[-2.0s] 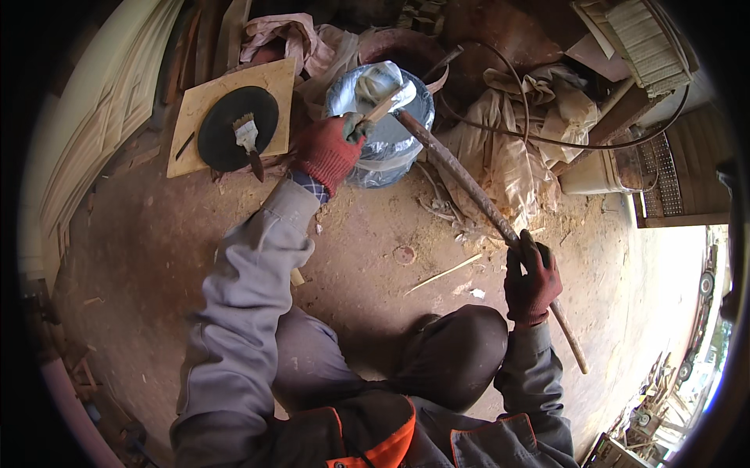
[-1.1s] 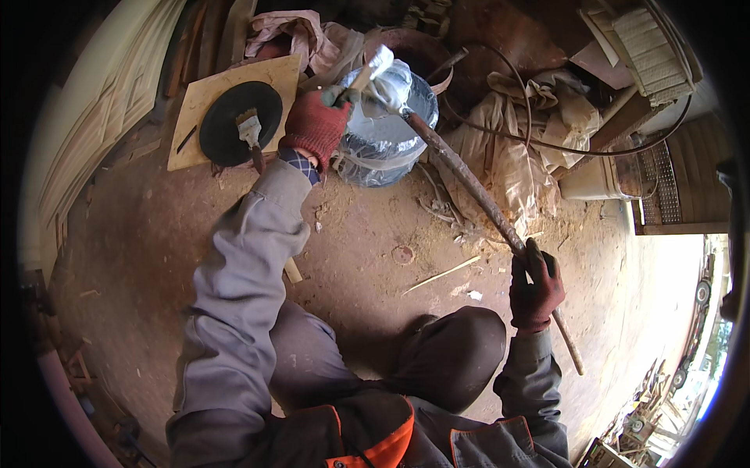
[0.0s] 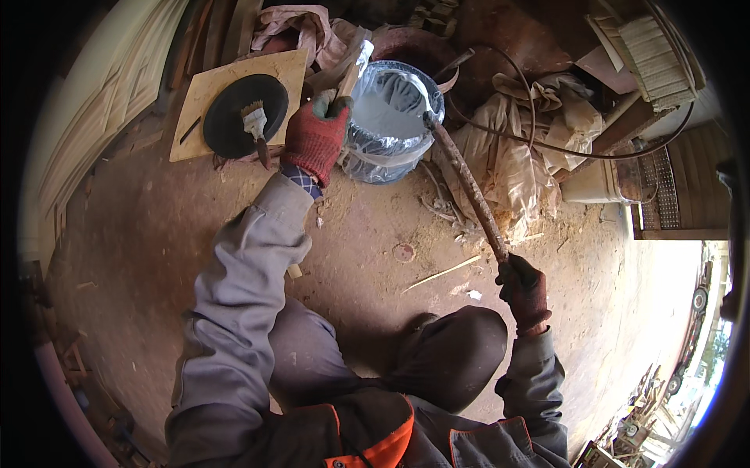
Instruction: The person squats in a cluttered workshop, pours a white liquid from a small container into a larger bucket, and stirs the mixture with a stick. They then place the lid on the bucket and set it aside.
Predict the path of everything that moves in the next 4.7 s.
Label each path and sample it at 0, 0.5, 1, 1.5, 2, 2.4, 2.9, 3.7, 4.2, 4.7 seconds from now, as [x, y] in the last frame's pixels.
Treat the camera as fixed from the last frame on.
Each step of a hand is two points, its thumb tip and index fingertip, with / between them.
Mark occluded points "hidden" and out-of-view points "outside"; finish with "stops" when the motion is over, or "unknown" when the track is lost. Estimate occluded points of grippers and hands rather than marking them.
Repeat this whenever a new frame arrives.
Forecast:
long-handled ladle: [475, 197] [476, 202] [480, 203] [477, 201] [476, 199] [479, 193] [478, 194] [489, 194] [494, 191] [484, 187]
flat wooden stirring stick: [341, 98] [347, 117] [345, 121] [346, 108] [314, 113] [336, 113] [345, 115] [337, 128] [349, 114] [321, 115]
left hand: [347, 102]/[340, 106] [356, 131]/[348, 108] [359, 119]/[369, 105] [348, 121]/[358, 94] [337, 96]/[340, 93] [359, 105]/[368, 95] [356, 111]/[361, 101] [367, 128]/[380, 117] [382, 108]/[378, 100] [352, 96]/[347, 99]
right hand: [504, 265]/[498, 264] [505, 269]/[493, 268] [506, 270]/[509, 260] [511, 267]/[519, 253] [510, 263]/[518, 249] [520, 258]/[529, 242] [517, 261]/[525, 247] [533, 256]/[541, 239] [537, 246]/[545, 228] [526, 249]/[534, 233]

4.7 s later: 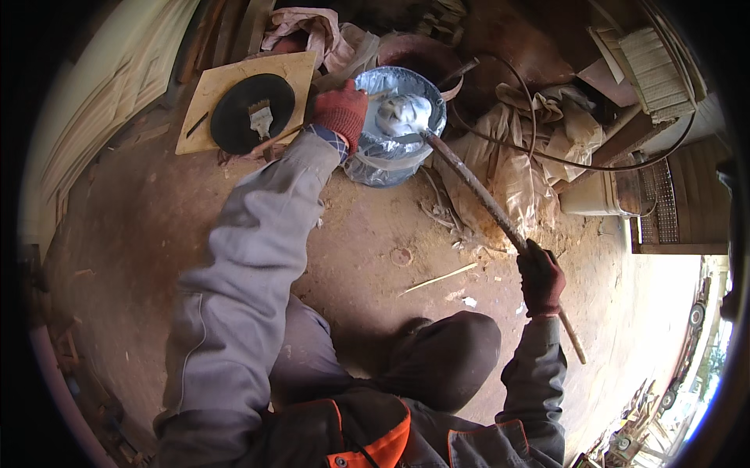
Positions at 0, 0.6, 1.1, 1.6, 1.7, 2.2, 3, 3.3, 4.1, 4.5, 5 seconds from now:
flat wooden stirring stick: [326, 117] [331, 119] [333, 120] [337, 116] [336, 117] [336, 108] [330, 105] [337, 111] [355, 99] [356, 99] [356, 118]
left hand: [358, 100]/[352, 102] [342, 123]/[333, 108] [345, 120]/[334, 111] [346, 123]/[328, 111] [349, 127]/[331, 115] [349, 119]/[333, 106] [329, 117]/[320, 108] [343, 125]/[327, 107] [362, 112]/[353, 91] [362, 109]/[347, 98] [361, 125]/[358, 106]
right hand: [522, 257]/[530, 242] [508, 267]/[513, 257] [506, 269]/[514, 255] [509, 270]/[517, 256] [508, 270]/[515, 256] [511, 267]/[522, 253] [511, 271]/[523, 256] [508, 265]/[518, 251] [508, 266]/[520, 251] [510, 266]/[522, 250] [514, 264]/[526, 248]

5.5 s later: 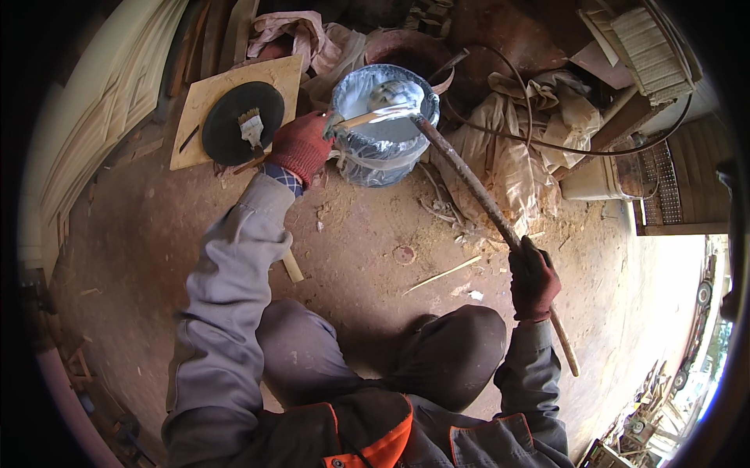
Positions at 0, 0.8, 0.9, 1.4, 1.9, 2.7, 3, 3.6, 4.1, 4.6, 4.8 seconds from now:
long-handled ladle: [480, 192] [478, 191] [480, 192] [479, 190] [482, 181] [482, 190] [478, 185] [468, 182] [474, 191] [539, 198] [619, 242]
flat wooden stirring stick: [332, 129] [342, 115] [349, 111] [347, 117] [343, 113] [318, 108] [333, 137] [351, 119] [328, 128] [319, 119] [323, 117]
left hand: [333, 136]/[330, 118] [350, 125]/[336, 113] [357, 125]/[341, 108] [354, 126]/[339, 115] [351, 119]/[335, 116] [329, 116]/[328, 90] [347, 136]/[343, 123] [364, 124]/[353, 106] [339, 128]/[329, 119] [319, 126]/[310, 115] [323, 125]/[310, 117]
right hand: [514, 254]/[526, 239] [511, 265]/[521, 250] [510, 264]/[520, 250] [512, 269]/[519, 256] [510, 269]/[501, 266] [516, 274]/[504, 271] [508, 261]/[495, 263] [504, 262]/[488, 263] [506, 271]/[491, 273] [533, 297]/[511, 292] [572, 313]/[552, 304]

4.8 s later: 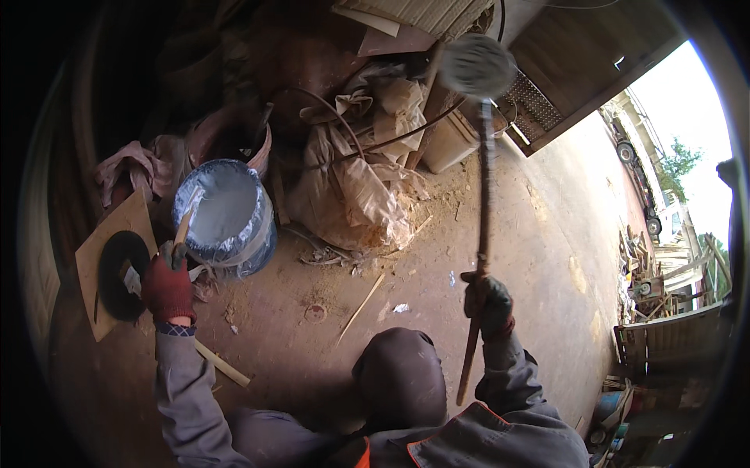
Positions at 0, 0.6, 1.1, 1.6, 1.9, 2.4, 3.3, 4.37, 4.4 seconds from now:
long-handled ladle: [486, 193] [510, 166] [497, 118] stops
flat wooden stirring stick: [179, 239] [190, 246] [226, 259] [254, 224] [318, 220] [323, 214] [293, 264] stops
round black bucket lid: [124, 275] [124, 275] [124, 275] [124, 275] [124, 275] [124, 275] [124, 275] [202, 199] [206, 198]
paintbrush with brown handle: [134, 281] [134, 281] [134, 281] [134, 281] [134, 281] [134, 281] [134, 281] [324, 136] [330, 137]
left hand: [179, 249]/[168, 246] [191, 253]/[186, 248] [213, 240]/[216, 233] [251, 227]/[253, 223] [275, 253]/[280, 249] [287, 286]/[294, 287] [131, 294]/[144, 288] [187, 223]/[195, 225] [193, 220]/[200, 223]
right hand: [486, 278]/[463, 281] [500, 156]/[497, 159] [454, 169]/[437, 161] [301, 277]/[282, 242] [353, 245]/[330, 222] [347, 233]/[340, 241] [313, 270]/[311, 259] [303, 164]/[296, 173] [315, 163]/[308, 173]

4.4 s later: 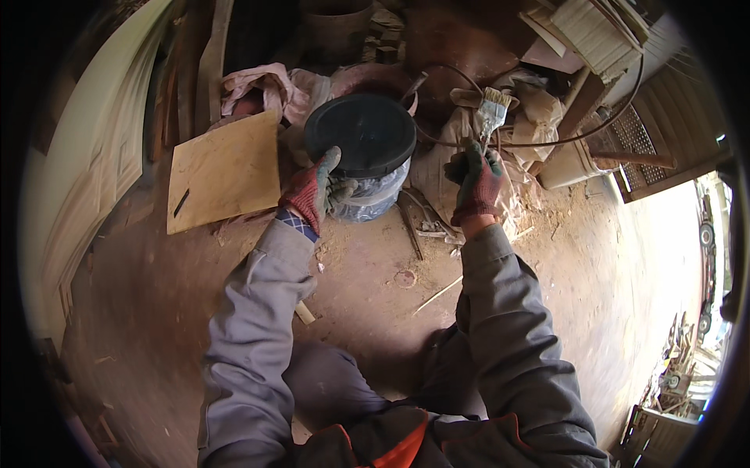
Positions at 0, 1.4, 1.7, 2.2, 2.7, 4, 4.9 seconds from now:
round black bucket lid: [360, 135] [358, 152] [357, 155] [360, 150] stops
paintbrush with brown handle: [489, 123] [383, 97] [382, 99] [378, 105] [432, 116] [436, 192] [414, 237]
small round container of white liquid: [238, 310] [238, 310] [238, 310] [238, 310] [238, 310] [254, 310] [235, 253]
left hand: [336, 150]/[338, 156] [310, 126]/[317, 127] [318, 129]/[315, 137] [329, 133]/[316, 115] [293, 187]/[284, 171] [253, 326]/[261, 326] [249, 280]/[247, 272]
right hand: [473, 140]/[464, 147] [386, 119]/[392, 113] [385, 118]/[390, 115] [387, 122]/[392, 113] [431, 148]/[435, 137] [459, 234]/[434, 232] [411, 279]/[402, 270]

